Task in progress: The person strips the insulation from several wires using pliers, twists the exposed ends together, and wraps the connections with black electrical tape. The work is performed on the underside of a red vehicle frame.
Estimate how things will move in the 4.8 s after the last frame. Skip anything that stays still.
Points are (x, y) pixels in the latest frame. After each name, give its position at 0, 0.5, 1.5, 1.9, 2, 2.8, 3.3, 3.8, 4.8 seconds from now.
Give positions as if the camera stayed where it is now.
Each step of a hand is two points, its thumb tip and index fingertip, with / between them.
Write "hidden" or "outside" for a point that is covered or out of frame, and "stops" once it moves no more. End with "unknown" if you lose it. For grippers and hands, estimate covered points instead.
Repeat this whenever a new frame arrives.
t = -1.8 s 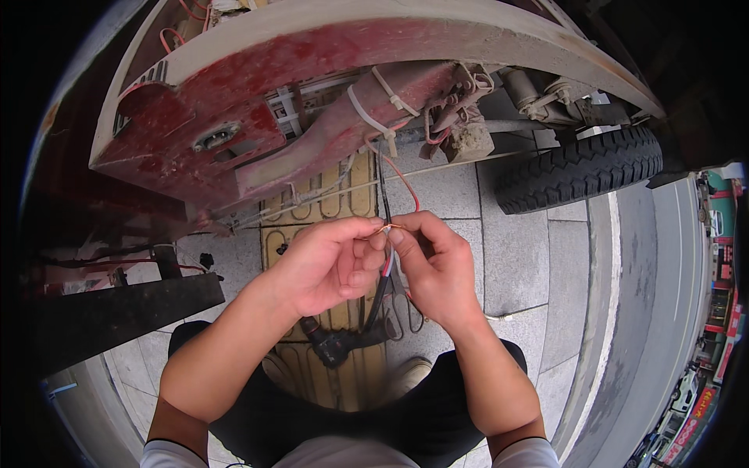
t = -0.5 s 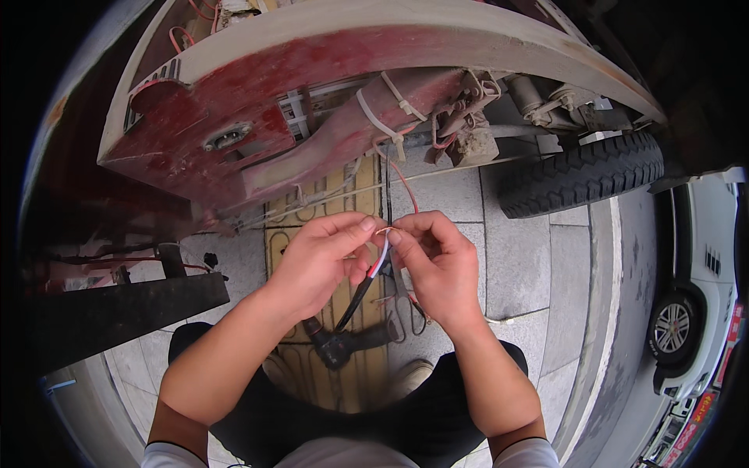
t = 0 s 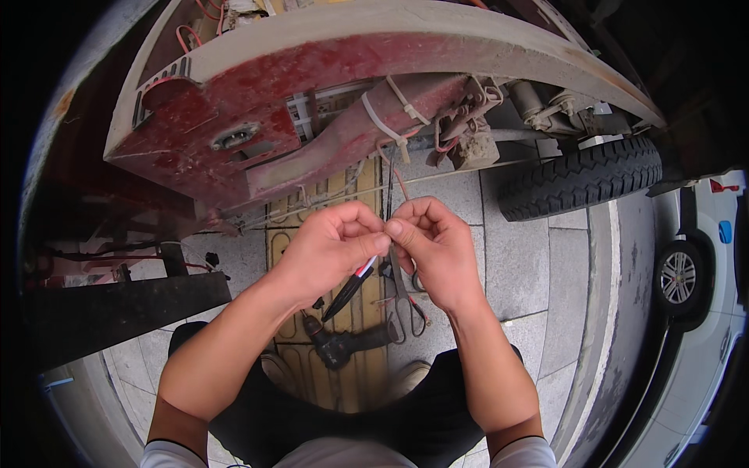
roll of black electrical tape: (417, 282) (431, 257) (446, 230) (428, 265) (417, 274) (416, 288) (401, 276) (421, 278) (400, 223)
black cable with spliced red, white and black wires: (370, 262) (374, 235) (354, 236) (355, 250) (356, 249) (377, 232) (374, 230) (371, 246) (351, 251)
left hand: (387, 238)/(384, 238) (371, 239)/(370, 237) (364, 252)/(365, 238) (370, 283)/(369, 244) (376, 288)/(375, 244) (373, 271)/(384, 258) (368, 263)/(369, 255) (375, 259)/(368, 242) (363, 216)/(363, 209)
right hand: (389, 222)/(391, 222) (380, 217)/(381, 219) (451, 239)/(460, 239) (412, 275)/(434, 256) (403, 288)/(420, 265) (422, 252)/(407, 294) (387, 302)/(395, 285) (429, 290)/(422, 289) (387, 221)/(393, 227)

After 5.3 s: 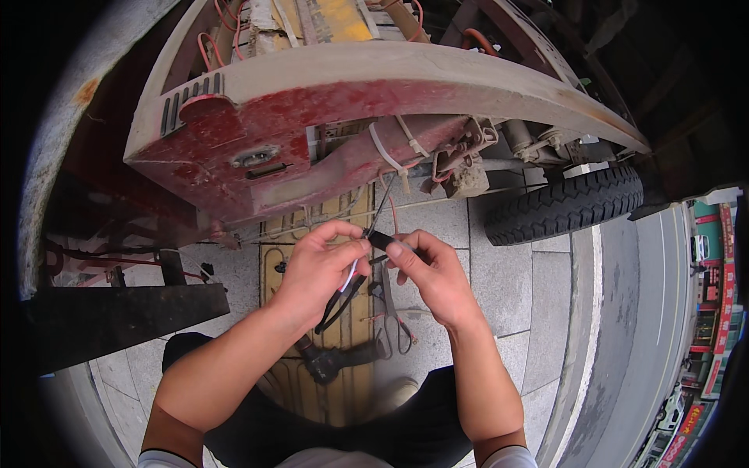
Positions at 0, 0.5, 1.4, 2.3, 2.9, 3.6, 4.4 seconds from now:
roll of black electrical tape: (400, 247) (402, 260) (351, 226) (392, 268) (344, 226) (411, 272) (355, 240)
black cable with spliced red, white and black wires: (352, 271) (365, 253) (359, 267) (385, 240) (363, 269) (386, 258) (357, 270)
left hand: (366, 242)/(364, 237) (364, 244)/(366, 240) (366, 242)/(377, 258) (373, 272)/(371, 265) (340, 237)/(364, 259) (376, 265)/(381, 260) (357, 244)/(362, 260)
right hand: (389, 248)/(390, 254) (396, 263)/(397, 268) (375, 257)/(364, 237) (382, 292)/(388, 251) (390, 237)/(390, 214) (398, 288)/(408, 270) (384, 267)/(376, 245)

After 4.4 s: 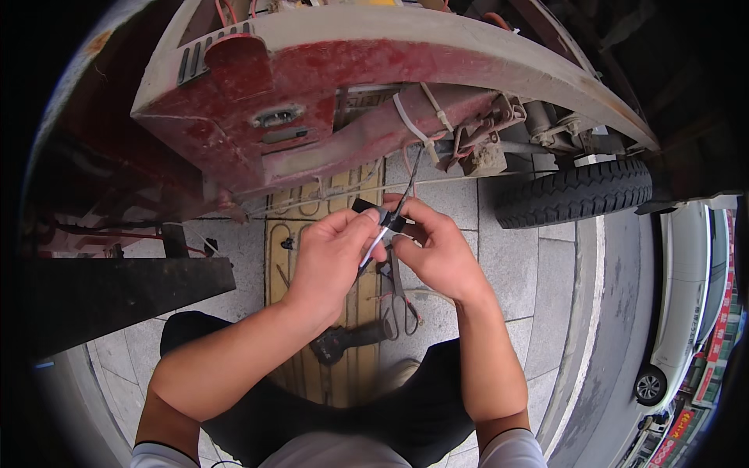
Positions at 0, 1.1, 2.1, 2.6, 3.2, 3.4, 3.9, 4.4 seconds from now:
roll of black electrical tape: (373, 213) (374, 227) (362, 244) (409, 244) (362, 244) (369, 233) (422, 269) (368, 225)
black cable with spliced red, white and black wires: (376, 243) (384, 251) (389, 257) (389, 249) (391, 255) (376, 261) (393, 253) (381, 262)
left hand: (376, 217)/(380, 233) (356, 216)/(373, 221) (383, 252)/(368, 234) (385, 254)/(385, 230) (375, 257)/(366, 239) (353, 231)/(363, 228) (389, 263)/(390, 245) (366, 222)/(375, 237)
right hand: (401, 242)/(394, 219) (402, 242)/(390, 221) (396, 274)/(398, 236) (408, 261)/(409, 237) (397, 276)/(402, 240) (401, 248)/(396, 220) (416, 288)/(427, 271) (409, 245)/(411, 217)

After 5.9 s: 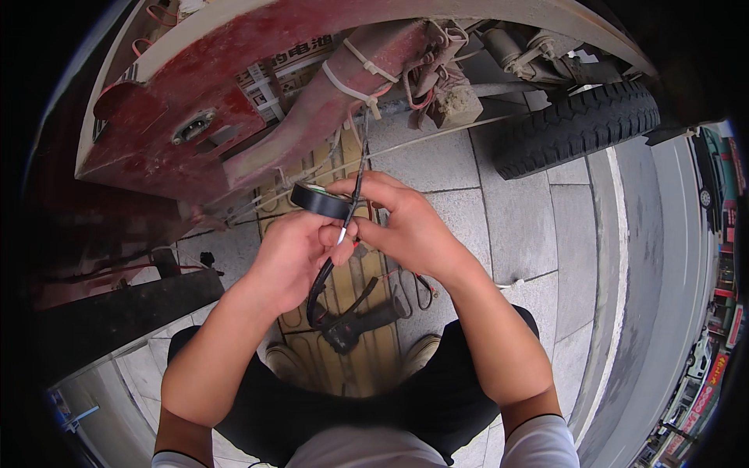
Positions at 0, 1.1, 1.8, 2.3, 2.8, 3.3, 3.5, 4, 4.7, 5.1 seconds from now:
roll of black electrical tape: (321, 200) (337, 198) (399, 209) (373, 203) (405, 203) (317, 191) (366, 198) (378, 198) (347, 189) (389, 185)
black cable with spliced red, white and black wires: (343, 234) (360, 240) (370, 208) (359, 228) (366, 213) (335, 233) (333, 232) (348, 220) (318, 226) (353, 200)
left hand: (335, 213)/(351, 229) (351, 205)/(370, 232) (368, 227)/(362, 204) (351, 199)/(371, 233) (369, 224)/(364, 215) (332, 190)/(366, 233) (338, 195)/(362, 238) (364, 223)/(349, 211) (325, 187)/(348, 226) (355, 212)/(353, 194)
right hand: (355, 226)/(341, 187) (381, 224)/(369, 196) (391, 221)/(392, 207) (374, 220)/(371, 196) (392, 216)/(394, 199) (363, 212)/(353, 180) (360, 215)/(357, 196) (366, 212)/(378, 192) (361, 208)/(365, 179) (376, 193)/(386, 174)

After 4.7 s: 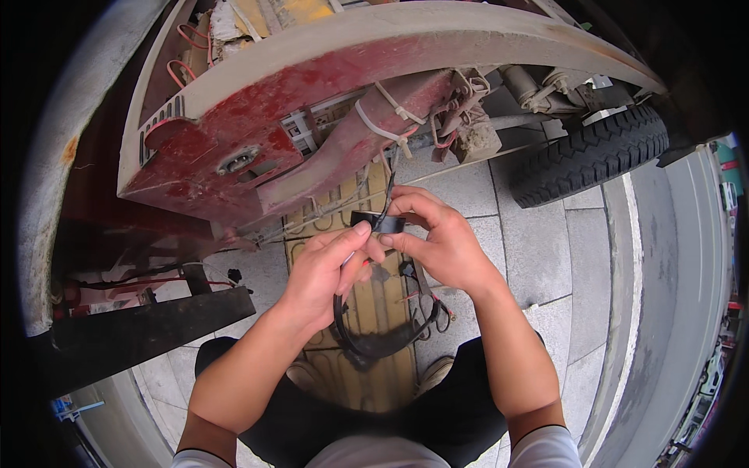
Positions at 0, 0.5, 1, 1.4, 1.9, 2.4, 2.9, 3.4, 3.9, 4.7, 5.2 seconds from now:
roll of black electrical tape: (377, 222) (416, 221) (385, 223) (426, 223) (377, 218) (426, 220) (374, 223) (419, 245) (371, 232) (421, 254) (378, 245)
black cable with spliced red, white and black wires: (350, 256) (382, 232) (370, 259) (385, 230) (369, 251) (385, 227) (391, 246) (392, 241) (400, 241) (394, 242) (383, 268)
left hand: (357, 221)/(377, 257) (383, 243)/(382, 226) (373, 216)/(399, 257) (388, 244)/(384, 247) (372, 211)/(397, 247) (385, 240)/(386, 240) (384, 220)/(405, 254) (393, 249)/(394, 241) (393, 246)/(405, 268) (390, 255)/(391, 239) (400, 262)/(372, 229)
right hand: (389, 240)/(394, 213) (404, 228)/(413, 209) (392, 244)/(385, 220) (409, 235)/(415, 219) (402, 235)/(400, 207) (416, 230)/(418, 211) (416, 228)/(409, 195) (419, 263)/(424, 238) (403, 227)/(405, 207) (410, 280)/(421, 260) (396, 259)/(389, 220)

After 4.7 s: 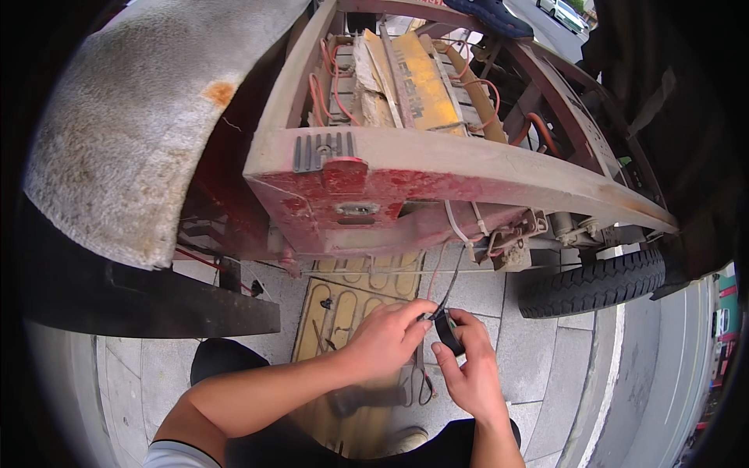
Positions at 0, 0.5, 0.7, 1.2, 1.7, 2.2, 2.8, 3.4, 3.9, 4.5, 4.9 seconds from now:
roll of black electrical tape: (449, 332) (421, 316) (401, 300) (390, 292) (414, 301) (431, 330) (406, 315) (418, 311) (435, 327) (409, 328) (394, 306)
black cable with spliced red, white and black wires: (428, 317) (419, 335) (410, 326) (398, 327) (422, 309) (416, 313) (403, 334) (409, 330) (422, 324) (419, 299) (404, 334)
left hand: (423, 326)/(426, 314) (432, 334)/(412, 301) (411, 313)/(398, 288) (374, 275)/(403, 300) (415, 301)/(418, 286) (413, 316)/(418, 308) (417, 337)/(392, 285) (405, 294)/(415, 293) (416, 331)/(420, 306) (413, 351)/(396, 291) (379, 294)/(407, 312)
right hand: (434, 350)/(447, 337) (440, 331)/(439, 300) (433, 321)/(432, 292) (421, 296)/(418, 301) (420, 327)/(422, 314) (423, 346)/(434, 337) (437, 306)/(438, 290) (426, 310)/(424, 307) (423, 341)/(427, 334) (411, 349)/(424, 310) (424, 299)/(414, 303)

